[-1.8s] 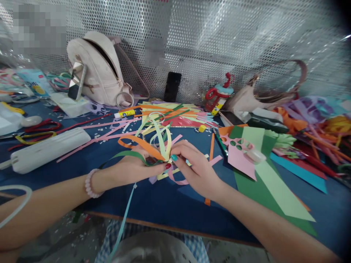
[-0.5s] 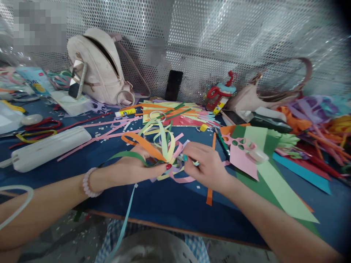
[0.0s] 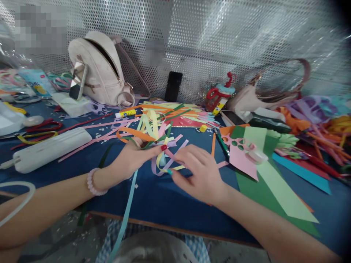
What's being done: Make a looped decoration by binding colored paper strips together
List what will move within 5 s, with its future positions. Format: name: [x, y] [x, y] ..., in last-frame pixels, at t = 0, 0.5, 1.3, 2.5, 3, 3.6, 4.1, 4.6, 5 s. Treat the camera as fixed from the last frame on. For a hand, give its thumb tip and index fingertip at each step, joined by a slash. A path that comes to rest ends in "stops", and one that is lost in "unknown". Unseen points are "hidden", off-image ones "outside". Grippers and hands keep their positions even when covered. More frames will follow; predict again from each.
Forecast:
bundle of colored paper strips: [159, 145] [164, 151] [164, 142] [169, 148] [168, 148] [172, 151] [167, 109] [223, 34] [212, 51]
left hand: [167, 149]/[165, 142] [171, 154]/[172, 142] [164, 145]/[162, 152] [168, 151]/[169, 155] [167, 151]/[167, 153] [170, 159]/[175, 154] [167, 106]/[167, 108] [233, 23]/[233, 25] [213, 43]/[218, 44]
right hand: [174, 164]/[175, 162] [172, 159]/[171, 162] [176, 161]/[185, 168] [171, 156]/[174, 164] [170, 155]/[172, 164] [173, 151]/[175, 162] [183, 144]/[178, 144] [239, 31]/[218, 41] [227, 55]/[229, 42]

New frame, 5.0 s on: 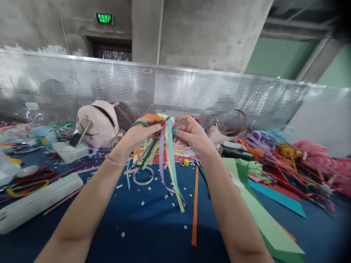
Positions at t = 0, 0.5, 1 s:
right hand: [173, 131]/[176, 122] [174, 136]/[165, 123] [179, 129]/[172, 125]

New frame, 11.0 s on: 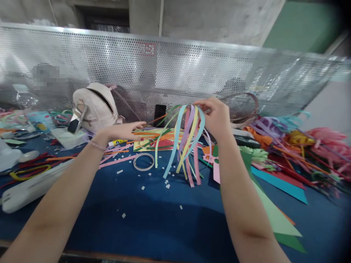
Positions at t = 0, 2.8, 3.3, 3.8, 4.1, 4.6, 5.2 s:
bundle of colored paper strips: [190, 118] [192, 153] [170, 158] [168, 163] stops
thin white tape roll: [144, 162] [144, 162] [144, 162] [142, 164] [141, 166] [140, 168] [131, 168]
right hand: [195, 108]/[192, 106] [190, 153]/[182, 154] [177, 158]/[172, 150] [198, 153]/[192, 151] [202, 161]/[192, 152] [189, 163]/[184, 164] [190, 159]/[187, 163]

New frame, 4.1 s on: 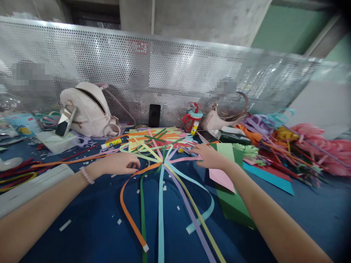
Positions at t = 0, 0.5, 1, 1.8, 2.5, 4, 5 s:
thin white tape roll: [137, 170] [135, 171] [125, 172] [154, 164] [146, 168] [113, 150] [120, 149]
scissors with red and yellow handles: [11, 179] [11, 179] [11, 179] [11, 179] [11, 179] hidden [196, 75]
loose orange paper strip: [63, 162] [63, 162] [63, 162] [63, 162] [63, 162] [63, 162] [129, 120]
left hand: [139, 171]/[139, 171] [123, 176]/[126, 179] [117, 170]/[118, 170] [155, 180]/[154, 181] [156, 183]/[151, 186] [128, 158]/[128, 161] [127, 154]/[126, 153]
right hand: [197, 160]/[187, 152] [185, 162]/[180, 164] [185, 159]/[183, 162] [166, 173]/[160, 169] [162, 176]/[163, 173] outside [183, 76]/[171, 79]

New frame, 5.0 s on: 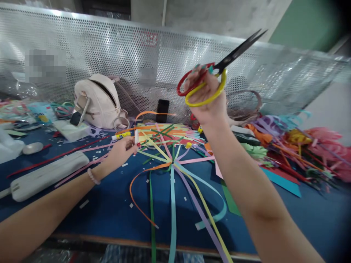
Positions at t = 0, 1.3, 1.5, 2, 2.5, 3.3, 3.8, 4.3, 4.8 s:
thin white tape roll: [136, 140] [154, 160] [155, 161] [144, 160] [143, 165] [143, 165] [140, 159] [134, 152] [145, 141]
scissors with red and yellow handles: [216, 70] [164, 162] [166, 160] [170, 154] [162, 171] [162, 169] [168, 163] [162, 170] [161, 173]
loose orange paper strip: [146, 113] [99, 156] stops
left hand: [139, 145]/[138, 145] [155, 173]/[155, 174] [156, 174]/[158, 170] [150, 163]/[153, 163] [145, 166]/[150, 166] [146, 166]/[141, 185] [145, 163]/[149, 168] [144, 161]/[144, 148] [147, 170]/[152, 163]
right hand: [203, 71]/[190, 73] [163, 169]/[162, 166] [161, 168]/[165, 166] [163, 165]/[169, 162] [163, 181]/[169, 174] [163, 179]/[174, 177] [165, 173]/[177, 173] [170, 173]/[171, 167] [168, 175]/[170, 169]

